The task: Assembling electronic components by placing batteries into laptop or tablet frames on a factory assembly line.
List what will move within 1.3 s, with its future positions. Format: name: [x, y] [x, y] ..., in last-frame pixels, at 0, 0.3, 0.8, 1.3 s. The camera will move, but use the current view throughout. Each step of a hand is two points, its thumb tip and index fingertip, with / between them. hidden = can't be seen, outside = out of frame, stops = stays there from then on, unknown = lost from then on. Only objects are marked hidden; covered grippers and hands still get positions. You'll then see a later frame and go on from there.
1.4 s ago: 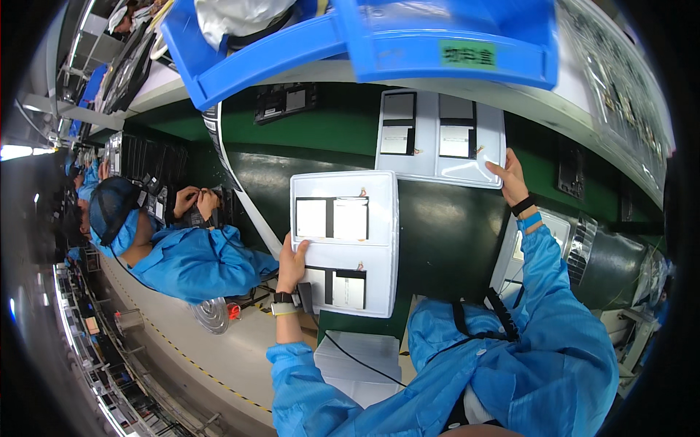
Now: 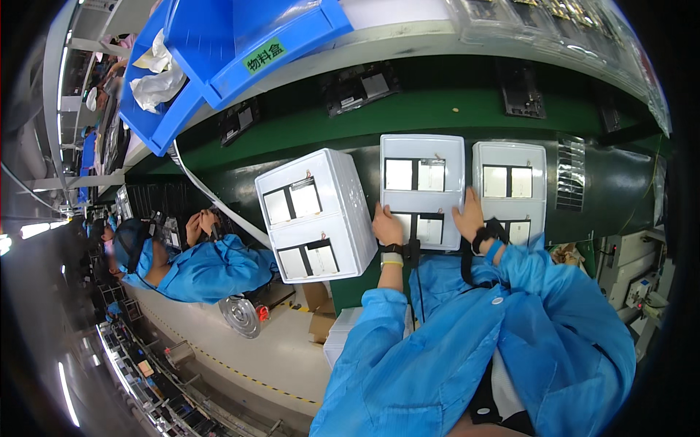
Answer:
white plastic tray with silver-white batteries: [422, 191] [421, 191] [326, 213] [301, 216]
left hand: [389, 207]/[381, 204] [386, 209]/[381, 204] [292, 253]/[289, 251] [269, 245]/[266, 242]
right hand: [457, 206]/[467, 186] [458, 227]/[462, 212] [405, 254]/[397, 238] [433, 281]/[430, 275]

